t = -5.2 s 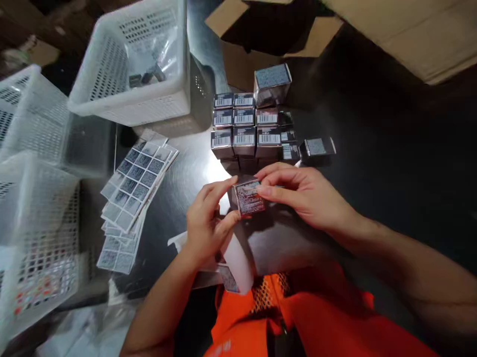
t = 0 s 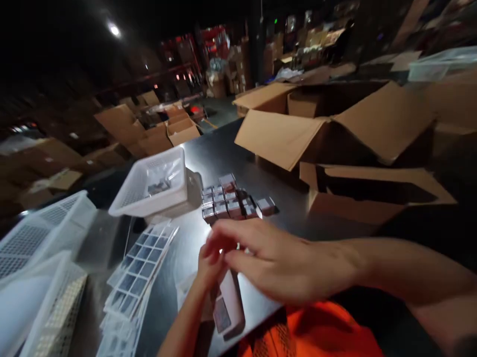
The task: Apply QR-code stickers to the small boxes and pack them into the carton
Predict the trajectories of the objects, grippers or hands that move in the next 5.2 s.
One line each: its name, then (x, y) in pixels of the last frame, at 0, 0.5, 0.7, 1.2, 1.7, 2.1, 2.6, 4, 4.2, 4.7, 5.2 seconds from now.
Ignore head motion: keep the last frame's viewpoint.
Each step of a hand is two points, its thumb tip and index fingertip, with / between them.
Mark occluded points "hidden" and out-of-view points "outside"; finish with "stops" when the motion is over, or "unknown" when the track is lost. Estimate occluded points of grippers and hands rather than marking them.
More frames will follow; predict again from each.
small dark box: (228, 182) (228, 182) (228, 182) (228, 182) (228, 182) (228, 182) (228, 182) (222, 241) (227, 244) (234, 236) (234, 247)
white sticker backing sheet: (220, 300) (220, 300) (220, 300) (211, 275) (220, 274) (219, 284) (218, 298) (208, 290) stops

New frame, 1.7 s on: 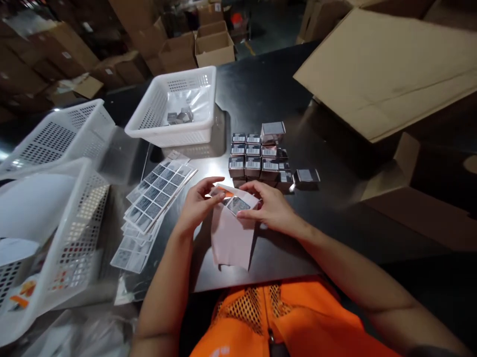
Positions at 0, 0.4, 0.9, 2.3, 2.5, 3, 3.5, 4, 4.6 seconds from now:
small dark box: (273, 133) (273, 133) (273, 133) (242, 200) (247, 205) (256, 199) (254, 211) (270, 228) (258, 212)
white sticker backing sheet: (233, 230) (230, 239) (228, 252) (221, 244) stops
left hand: (228, 195)/(224, 180) (230, 198)/(217, 203) (246, 212)/(238, 210) (237, 211)/(239, 184) (241, 216)/(241, 188) (257, 221)/(243, 206) (246, 215)/(247, 198) (258, 229)/(264, 210) (252, 213)/(251, 196)
right hand: (237, 210)/(239, 192) (244, 206)/(241, 200) (242, 205)/(239, 204) (257, 209)/(271, 185) (268, 194)/(274, 192) (257, 204)/(279, 157) unknown

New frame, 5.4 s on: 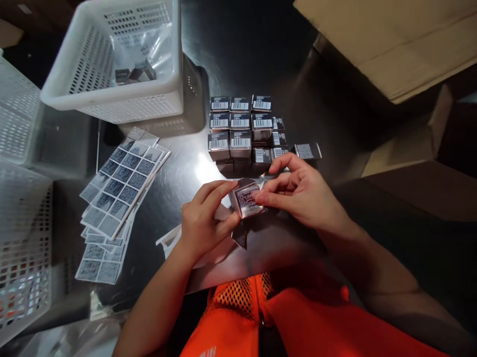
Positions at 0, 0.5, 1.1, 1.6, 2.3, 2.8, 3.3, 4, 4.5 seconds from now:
small dark box: (247, 199) (246, 199) (249, 201) (211, 183) (204, 177) (206, 181) (199, 174) (244, 200) (243, 200)
white sticker backing sheet: (205, 248) (205, 248) (205, 248) (219, 245) (219, 241) (217, 237) (209, 251) (226, 260) (226, 260)
left hand: (239, 204)/(237, 185) (239, 205)/(237, 185) (240, 208)/(238, 186) (218, 192)/(191, 170) (215, 188)/(187, 170) (214, 188)/(183, 177) (208, 184)/(184, 167) (244, 209)/(235, 186) (247, 209)/(238, 186)
right hand: (253, 197)/(272, 174) (253, 199)/(274, 173) (249, 199)/(271, 170) (229, 224)/(226, 208) (240, 219)/(225, 218) (235, 219)/(222, 216) (243, 244)/(234, 246) (254, 195)/(272, 161) (249, 194)/(268, 163)

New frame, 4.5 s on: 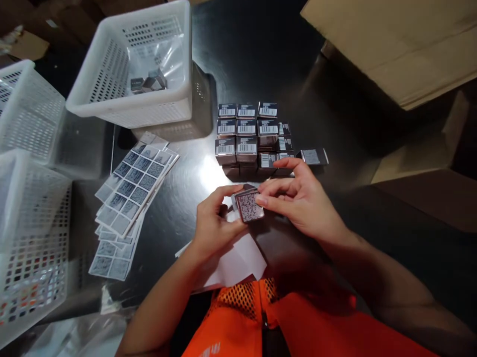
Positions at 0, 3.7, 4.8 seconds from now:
left hand: (252, 214)/(243, 191) outside (215, 199)/(219, 207)

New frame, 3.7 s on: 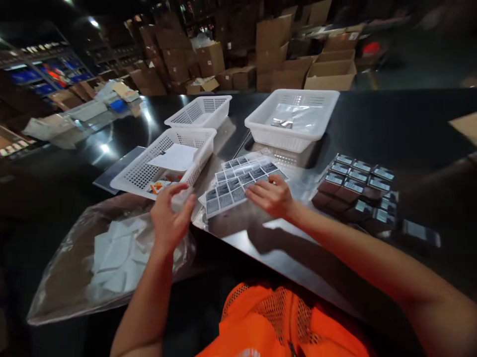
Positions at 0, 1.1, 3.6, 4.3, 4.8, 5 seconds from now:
small dark box: hidden hidden hidden (366, 231) (324, 210) (327, 206)
QR-code sticker strip: hidden (298, 212) hidden (295, 208) (292, 226) (292, 226)
QR-code sticker: hidden hidden (389, 220) (394, 213) (363, 205) (321, 196)
left hand: (194, 195)/(187, 185) (314, 205)/(312, 212) unknown

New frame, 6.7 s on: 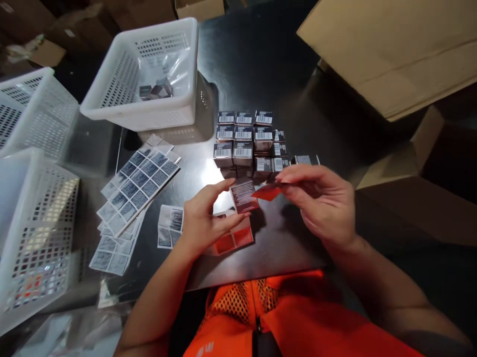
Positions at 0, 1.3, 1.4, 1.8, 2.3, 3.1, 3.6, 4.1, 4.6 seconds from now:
small dark box: (244, 196) (254, 201) (246, 196) (224, 182) (236, 190) (262, 206) stops
QR-code sticker strip: (206, 230) (206, 230) (206, 230) (208, 233) (202, 231) (220, 244) stops
QR-code sticker: (270, 190) (254, 203) (245, 197) (225, 179) (231, 189) (243, 208) stops
left hand: (245, 210)/(231, 181) (246, 212)/(241, 190) (244, 208)/(234, 185) (231, 194)/(213, 175) unknown
right hand: (279, 186)/(284, 182) (256, 199)/(277, 164) (257, 198)/(282, 165) (239, 227)/(233, 219) (250, 247)/(242, 247) (272, 202)/(280, 165) stops

